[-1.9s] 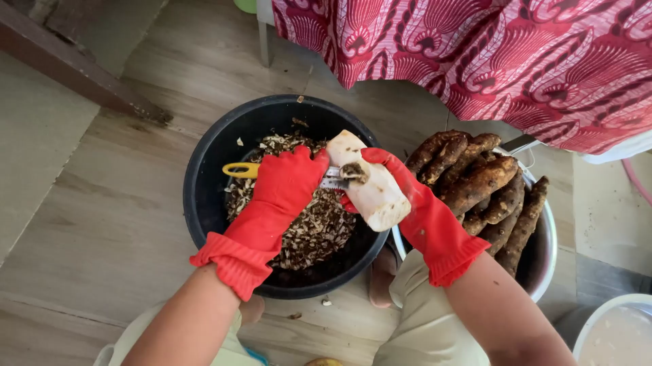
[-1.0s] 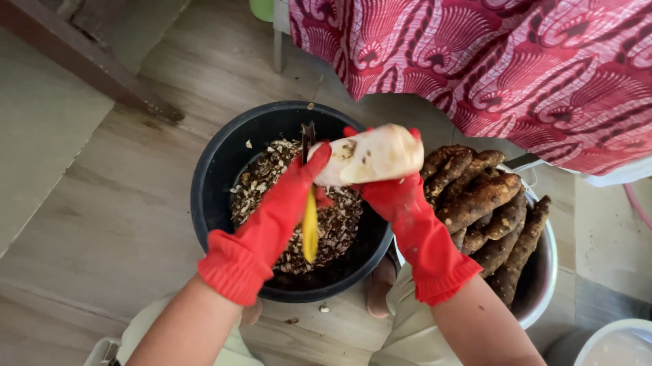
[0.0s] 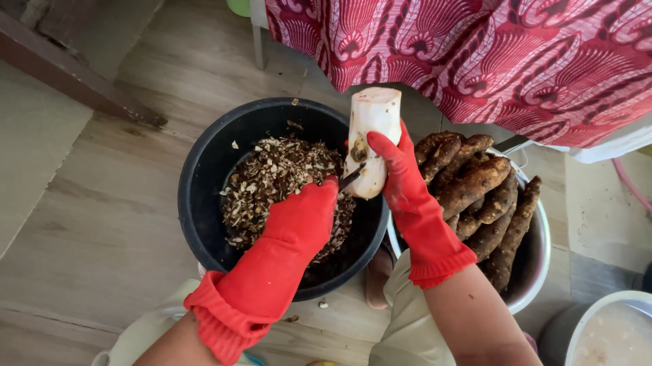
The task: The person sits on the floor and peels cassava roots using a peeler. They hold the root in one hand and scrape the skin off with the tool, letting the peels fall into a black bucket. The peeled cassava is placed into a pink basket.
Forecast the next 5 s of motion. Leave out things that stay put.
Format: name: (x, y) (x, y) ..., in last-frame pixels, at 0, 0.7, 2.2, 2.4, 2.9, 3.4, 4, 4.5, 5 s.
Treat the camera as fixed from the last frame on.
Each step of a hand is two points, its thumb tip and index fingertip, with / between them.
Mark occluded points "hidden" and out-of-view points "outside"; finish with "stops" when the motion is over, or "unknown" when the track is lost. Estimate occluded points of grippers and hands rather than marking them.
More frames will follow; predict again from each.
yellow-handled peeler: (344, 181) (340, 170) (318, 197) (339, 182) (302, 202) (336, 169) (332, 162) (319, 224) (287, 174)
peeled white cassava piece: (371, 142) (362, 156) (374, 141) (374, 141) (366, 151) (366, 153) (354, 163) (378, 145) (330, 177)
left hand: (326, 210)/(330, 181) (334, 193)/(333, 165) (333, 179)/(328, 166) (323, 201)/(329, 174) (321, 190)/(326, 163) (330, 192)/(329, 160) (329, 180)/(329, 154) (331, 163)/(345, 186) (303, 132)/(291, 128)
right hand: (364, 135)/(375, 111) (359, 141)/(361, 130) (372, 128)/(392, 112) (369, 134)/(384, 108) (354, 129)/(372, 118) (366, 129)/(362, 127) (369, 134)/(339, 147) (414, 130)/(363, 122) (334, 159)/(310, 175)

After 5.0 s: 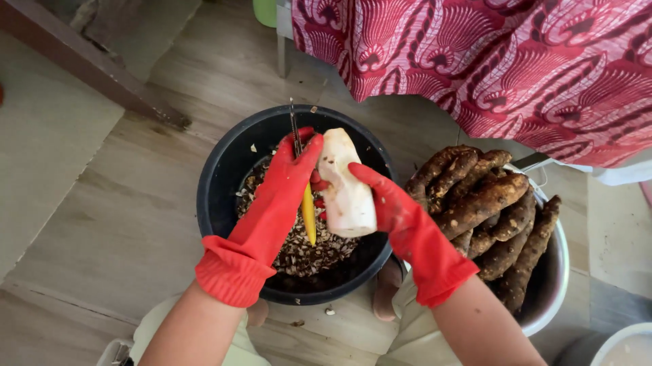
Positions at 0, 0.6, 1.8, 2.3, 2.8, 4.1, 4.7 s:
yellow-handled peeler: (304, 178) (345, 195) (344, 180) (345, 171) (311, 200) (329, 132) (301, 188)
peeled white cassava piece: (345, 183) (378, 161) (379, 155) (378, 155) (381, 156) (361, 180) (359, 181)
left hand: (322, 138)/(311, 134) (334, 207)/(334, 189) (329, 191)/(326, 176) (347, 176)/(350, 167) (341, 185)/(338, 168) (304, 140)/(306, 146) (322, 182)/(322, 184)
right hand: (350, 166)/(326, 180) (383, 158)/(378, 128) (387, 145)/(388, 127) (386, 145)/(395, 124) (382, 147)/(395, 123) (362, 168)/(356, 158) (359, 162)/(347, 177)

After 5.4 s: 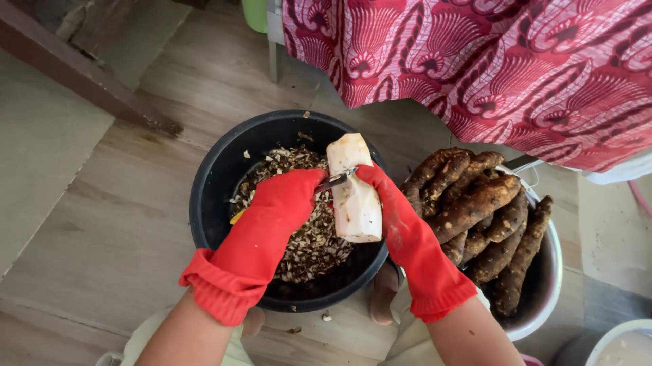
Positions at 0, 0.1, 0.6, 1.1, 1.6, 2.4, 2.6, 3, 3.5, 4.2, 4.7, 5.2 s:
yellow-handled peeler: (301, 193) (298, 193) (304, 207) (311, 207) (310, 200) (311, 141) (326, 170) (328, 176) (301, 195) (309, 206) (330, 159) (318, 142)
peeled white cassava piece: (354, 188) (353, 191) (366, 173) (369, 170) (369, 174) (352, 192) (358, 186) (353, 190) (359, 189) (366, 160) (358, 171) (347, 192)
left hand: (310, 190)/(318, 187) (310, 188)/(316, 188) (326, 197)/(331, 195) (333, 202)/(335, 181) (327, 197)/(328, 190) (313, 161)/(306, 149) (321, 183)/(322, 164) (322, 190)/(321, 169) (311, 189)/(318, 173) (326, 192)/(324, 174) (320, 174)/(323, 174) (315, 152)/(336, 156)
right hand: (352, 170)/(345, 175) (353, 173)/(344, 179) (372, 145)/(347, 162) (375, 149)/(349, 166) (379, 150)/(356, 161) (354, 154)/(342, 169) (353, 152)/(339, 170) (344, 165)/(327, 178) (359, 175)/(348, 185) (376, 160)/(355, 162) (367, 151)/(332, 158) (367, 170)/(328, 181)

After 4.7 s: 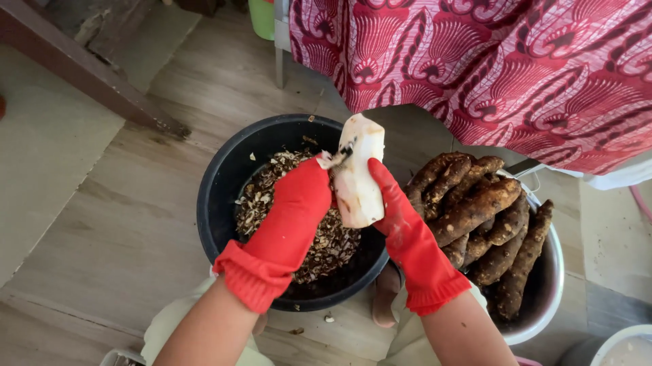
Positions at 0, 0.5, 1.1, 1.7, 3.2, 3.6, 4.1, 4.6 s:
yellow-handled peeler: (332, 161) (322, 145) (311, 212) (307, 209) (320, 141) (306, 201) (335, 157) (331, 141)
peeled white cassava piece: (360, 171) (349, 191) (362, 170) (359, 174) (353, 200) (370, 183) (365, 184) (364, 191)
left hand: (323, 175)/(326, 176) (318, 154)/(338, 158) (331, 209)/(336, 185) (327, 199)/(331, 179) (328, 138)/(327, 151) (328, 189)/(320, 182) (336, 163)/(338, 184) (315, 190)/(309, 186)
right hand: (369, 151)/(335, 159) (369, 170)/(331, 181) (383, 150)/(350, 158) (371, 152)/(341, 164) (374, 174)/(342, 189) (391, 167)/(350, 179) (382, 168)/(344, 176) (383, 177)/(344, 186)

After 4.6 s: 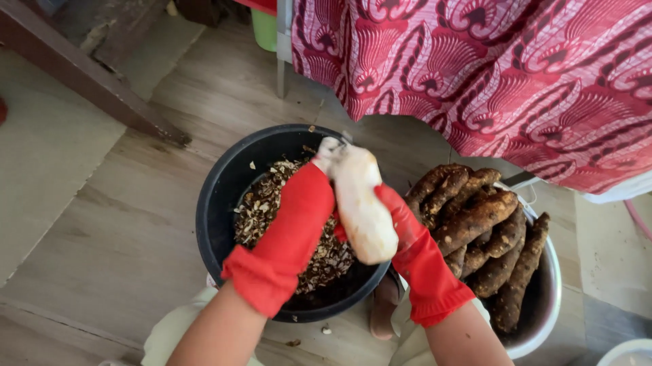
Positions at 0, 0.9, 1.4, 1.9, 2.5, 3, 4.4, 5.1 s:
yellow-handled peeler: (331, 155) (305, 164) (300, 219) (304, 215) (317, 208) (326, 185) (311, 172) (279, 225)
peeled white cassava piece: (364, 204) (344, 215) (352, 187) (350, 191) (347, 202) (335, 199) (332, 210) (497, 250)
left hand: (315, 203)/(309, 198) (309, 189)/(297, 189) (336, 204)/(318, 197) (332, 199)/(318, 198) (325, 192)/(315, 195) (333, 190)/(314, 193) (309, 190)/(303, 183) (285, 231)/(272, 225)
right hand: (383, 191)/(344, 199) (323, 245)/(337, 175) (330, 217)/(351, 166) (332, 216)/(345, 192) (340, 231)/(347, 189) (337, 226)/(339, 179) (327, 239)/(335, 187) (529, 233)/(491, 222)

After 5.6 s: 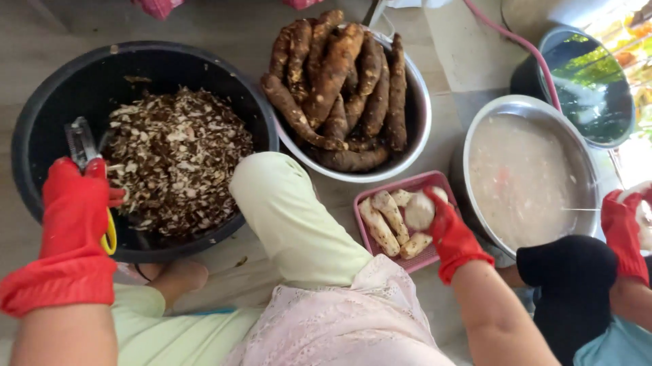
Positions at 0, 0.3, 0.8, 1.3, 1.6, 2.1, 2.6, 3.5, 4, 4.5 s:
yellow-handled peeler: (94, 183) (123, 188) (114, 150) (127, 105) (116, 107) (88, 121) (77, 147) (78, 95) (88, 68) (99, 64)
peeled white cassava piece: (423, 208) (423, 241) (407, 196) (407, 196) (407, 196) (407, 196) (407, 196) hidden hidden hidden
curved brown unpeeled cassava root: (296, 120) (296, 120) (296, 120) (281, 89) (267, 78) (211, 61) (44, 30) outside outside (20, 31)
left hand: (96, 157)/(94, 170) (125, 164)/(134, 173) (119, 123)/(126, 127) (129, 87)/(140, 86) (115, 85)/(123, 82) (78, 91)/(85, 87) (54, 112)/(65, 115) (47, 60)/(25, 30) (148, 79)/outside (137, 67)/(71, 8)
right hand: (423, 196)/(421, 192) (428, 230)/(425, 235) (384, 157)/(398, 158) (337, 160)/(343, 146) (329, 149)/(336, 139) (280, 46)/(294, 39) outside (152, 121)/(143, 81) (140, 77)/(142, 66) (178, 89)/(171, 67)

